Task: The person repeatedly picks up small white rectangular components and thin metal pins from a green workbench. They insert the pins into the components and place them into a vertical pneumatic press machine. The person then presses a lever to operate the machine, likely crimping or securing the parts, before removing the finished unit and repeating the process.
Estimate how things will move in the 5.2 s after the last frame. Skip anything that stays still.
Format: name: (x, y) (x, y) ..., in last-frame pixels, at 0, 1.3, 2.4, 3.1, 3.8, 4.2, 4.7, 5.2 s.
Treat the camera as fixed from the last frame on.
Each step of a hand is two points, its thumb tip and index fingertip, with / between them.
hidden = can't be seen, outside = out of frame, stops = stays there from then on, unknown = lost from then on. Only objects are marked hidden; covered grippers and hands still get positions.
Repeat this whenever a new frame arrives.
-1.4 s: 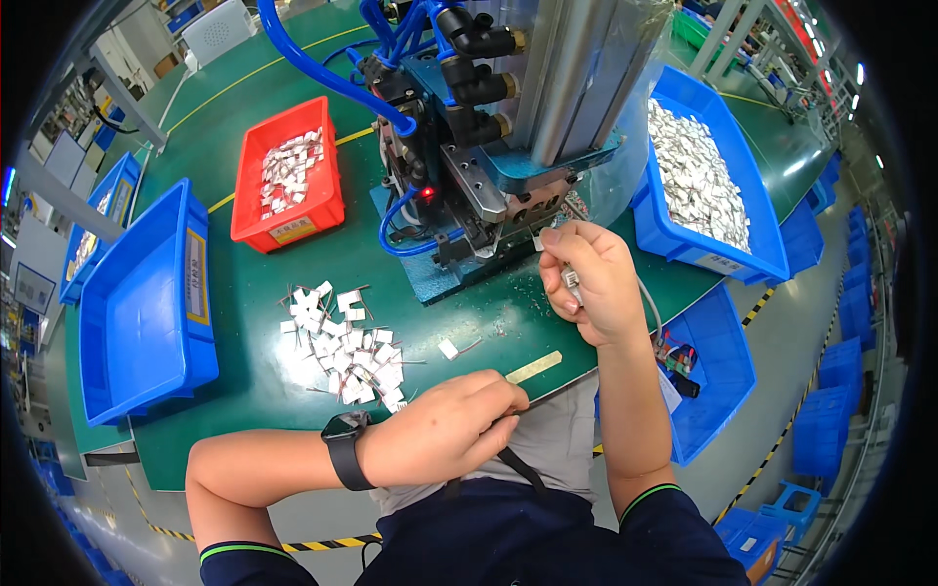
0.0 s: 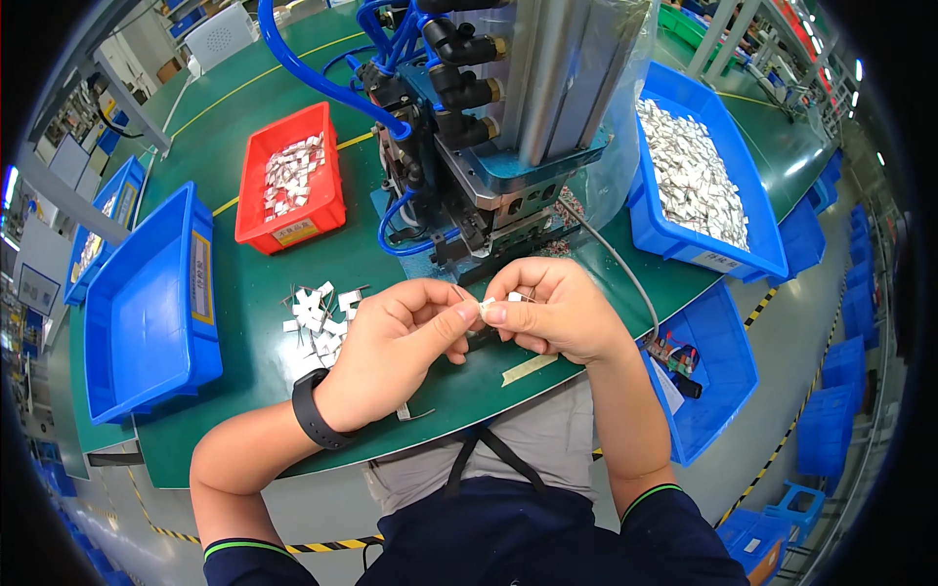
small white component with wire leads: (487, 308) (537, 238) (530, 305) (499, 323) (497, 335) (535, 255) (533, 237) (534, 237)
handful of white wired components: (517, 297) (572, 268) (554, 333) hidden hidden (566, 292) (564, 278) (565, 279)
small white component with wire leads: hidden hidden (471, 332) (474, 357) stops
left hand: (469, 308)/(475, 310) (510, 401)/(505, 380) (458, 313)/(462, 295) (475, 332)/(480, 326) (479, 334)/(485, 333) (487, 342)/(500, 340) stops
right hand: (490, 307)/(493, 308) (544, 225)/(555, 249) (529, 292)/(512, 281) (503, 323)/(497, 319) (503, 334)/(507, 345) (545, 245)/(549, 268) (541, 232)/(547, 255) (543, 229)/(546, 254)

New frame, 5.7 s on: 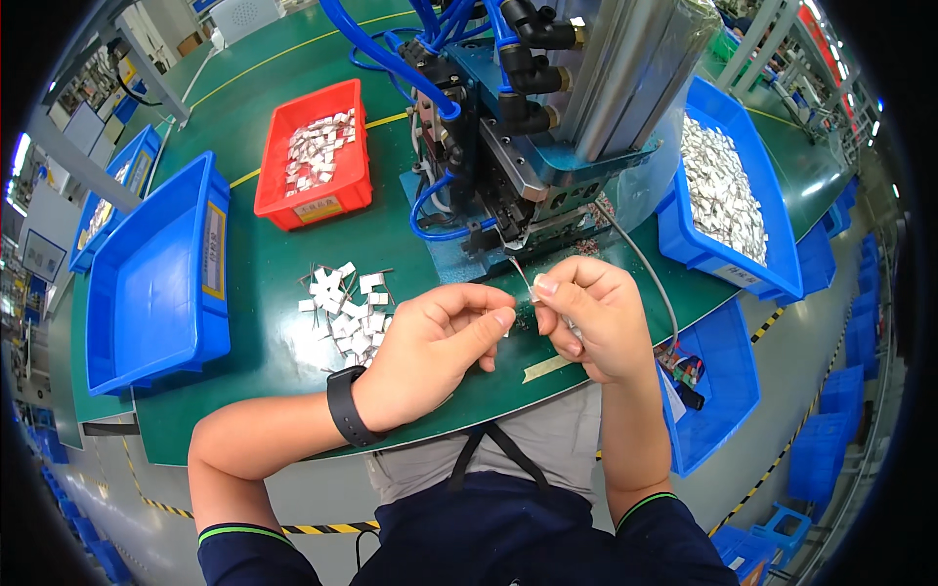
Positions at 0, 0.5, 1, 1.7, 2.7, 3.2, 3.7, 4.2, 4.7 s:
small white component with wire leads: (535, 292) (518, 297) (515, 296) (510, 301) (506, 316) hidden hidden hidden hidden
handful of white wired components: (573, 328) (559, 334) (556, 332) (548, 339) hidden hidden hidden hidden hidden
left hand: (503, 318)/(511, 309) (510, 320)/(514, 318) (506, 321)/(512, 317) (498, 320)/(502, 317) (489, 314)/(477, 277) unknown
right hand: (547, 279)/(543, 296) (531, 282)/(530, 303) (529, 280)/(528, 304) (527, 285)/(522, 310) (523, 293)/(509, 303) (739, 163)/(738, 164) (507, 346)/(513, 329) (544, 325)/(553, 312) (548, 320)/(555, 308)

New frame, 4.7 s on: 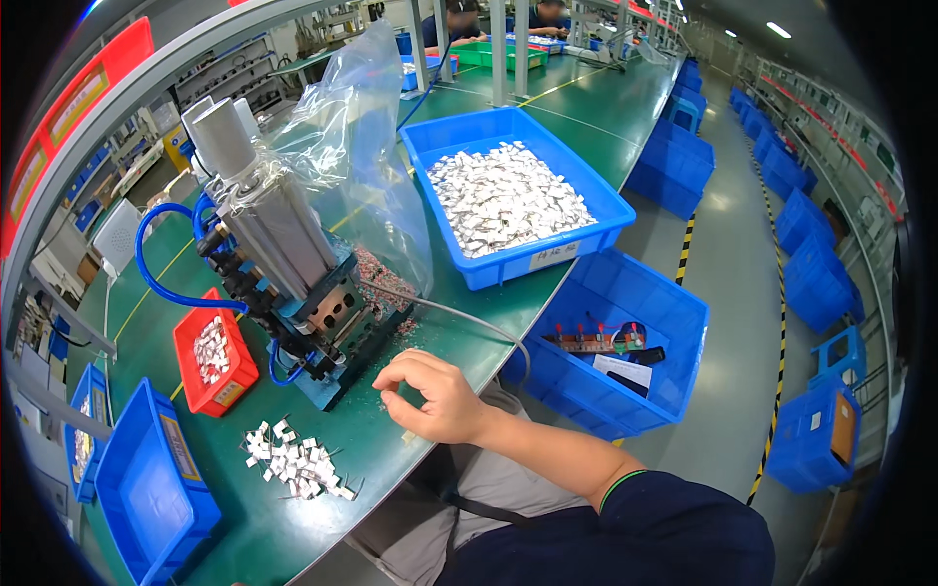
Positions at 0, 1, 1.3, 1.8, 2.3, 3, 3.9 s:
left hand: outside outside outside outside (244, 471)/(202, 420) (234, 423)/(264, 408) (357, 516)/(353, 488)

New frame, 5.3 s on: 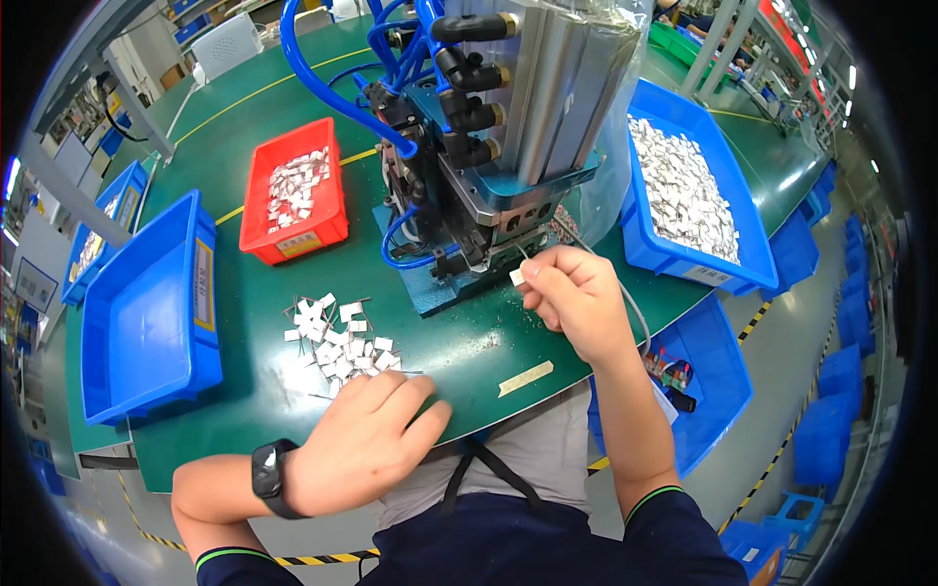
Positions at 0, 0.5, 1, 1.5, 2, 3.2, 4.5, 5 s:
small white component with wire leads: (517, 275) (515, 262) (515, 263) (516, 266) (515, 278) (496, 336) (486, 338) (487, 332)
left hand: (416, 436)/(442, 407) (395, 436)/(422, 398) (392, 435)/(416, 393) (385, 407)/(408, 369) (378, 394)/(402, 355) (484, 315)/(491, 311) (478, 310)/(479, 320) (463, 312)/(476, 315)
right hand: (530, 268)/(523, 282) (527, 254)/(522, 270) (526, 253)/(520, 270) (524, 253)/(518, 263) (526, 263)/(517, 264) (509, 327)/(505, 343) (490, 335)/(499, 336) (499, 326)/(502, 334)

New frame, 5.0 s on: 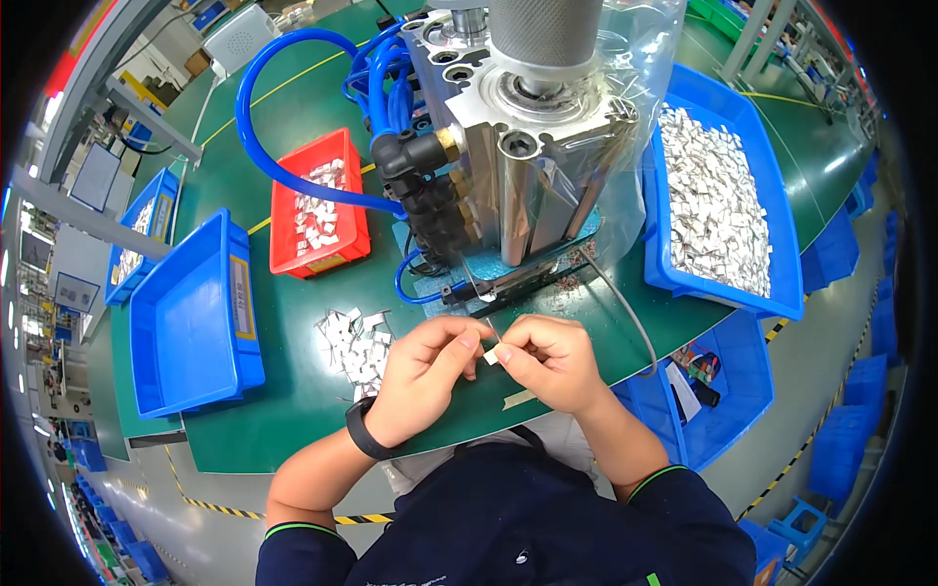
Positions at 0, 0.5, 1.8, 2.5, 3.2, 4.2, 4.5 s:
small white component with wire leads: (491, 356) (510, 363) (498, 370) (492, 363) (518, 317) (516, 303) (516, 302)
left hand: (469, 338)/(483, 338) (490, 356)/(503, 334) (482, 351)/(492, 347) unknown
right hand: (501, 352)/(506, 357) (519, 347)/(519, 358) (507, 362)/(508, 372) (501, 357)/(501, 359) (528, 312)/(527, 322) (530, 295)/(523, 311) (529, 293)/(525, 308)

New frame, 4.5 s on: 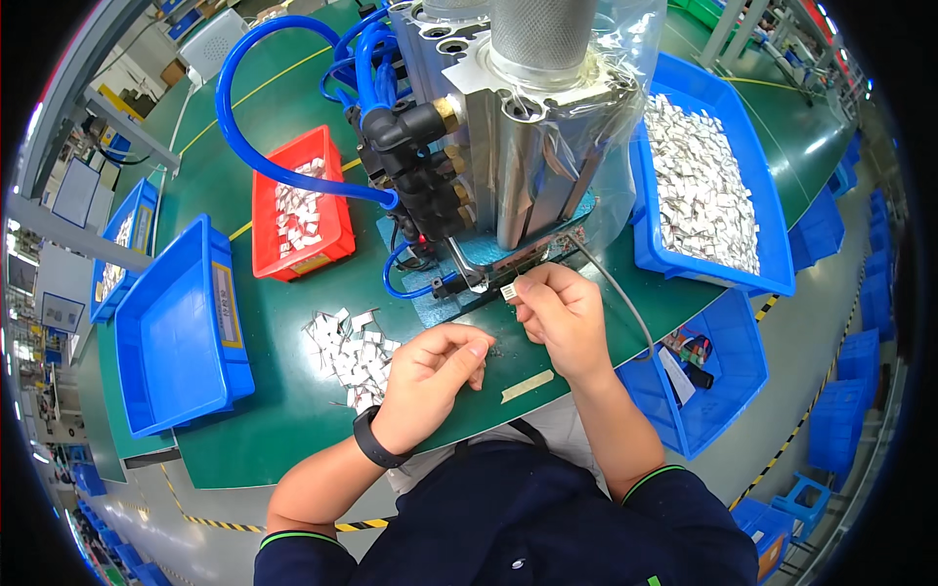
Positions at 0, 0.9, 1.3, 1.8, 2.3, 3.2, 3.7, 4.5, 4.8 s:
small white component with wire leads: (509, 292) (484, 357) (484, 363) (485, 362) (484, 358) (483, 360) (493, 359) (501, 329) (506, 330)
left hand: (478, 346)/(487, 344) (475, 339)/(484, 329) (472, 340)/(474, 340) (477, 345)/(481, 337) (475, 344)/(474, 342) (469, 343)/(471, 342) (476, 340)/(479, 336) (419, 395)/(416, 370) (483, 343)/(479, 317)
right hand: (522, 281)/(517, 298) (493, 349)/(495, 354) (491, 357)/(498, 361) (498, 348)/(493, 361) (498, 345)/(487, 358) (498, 351)/(489, 363) (497, 346)/(498, 356) (504, 324)/(497, 315) (508, 323)/(504, 318)

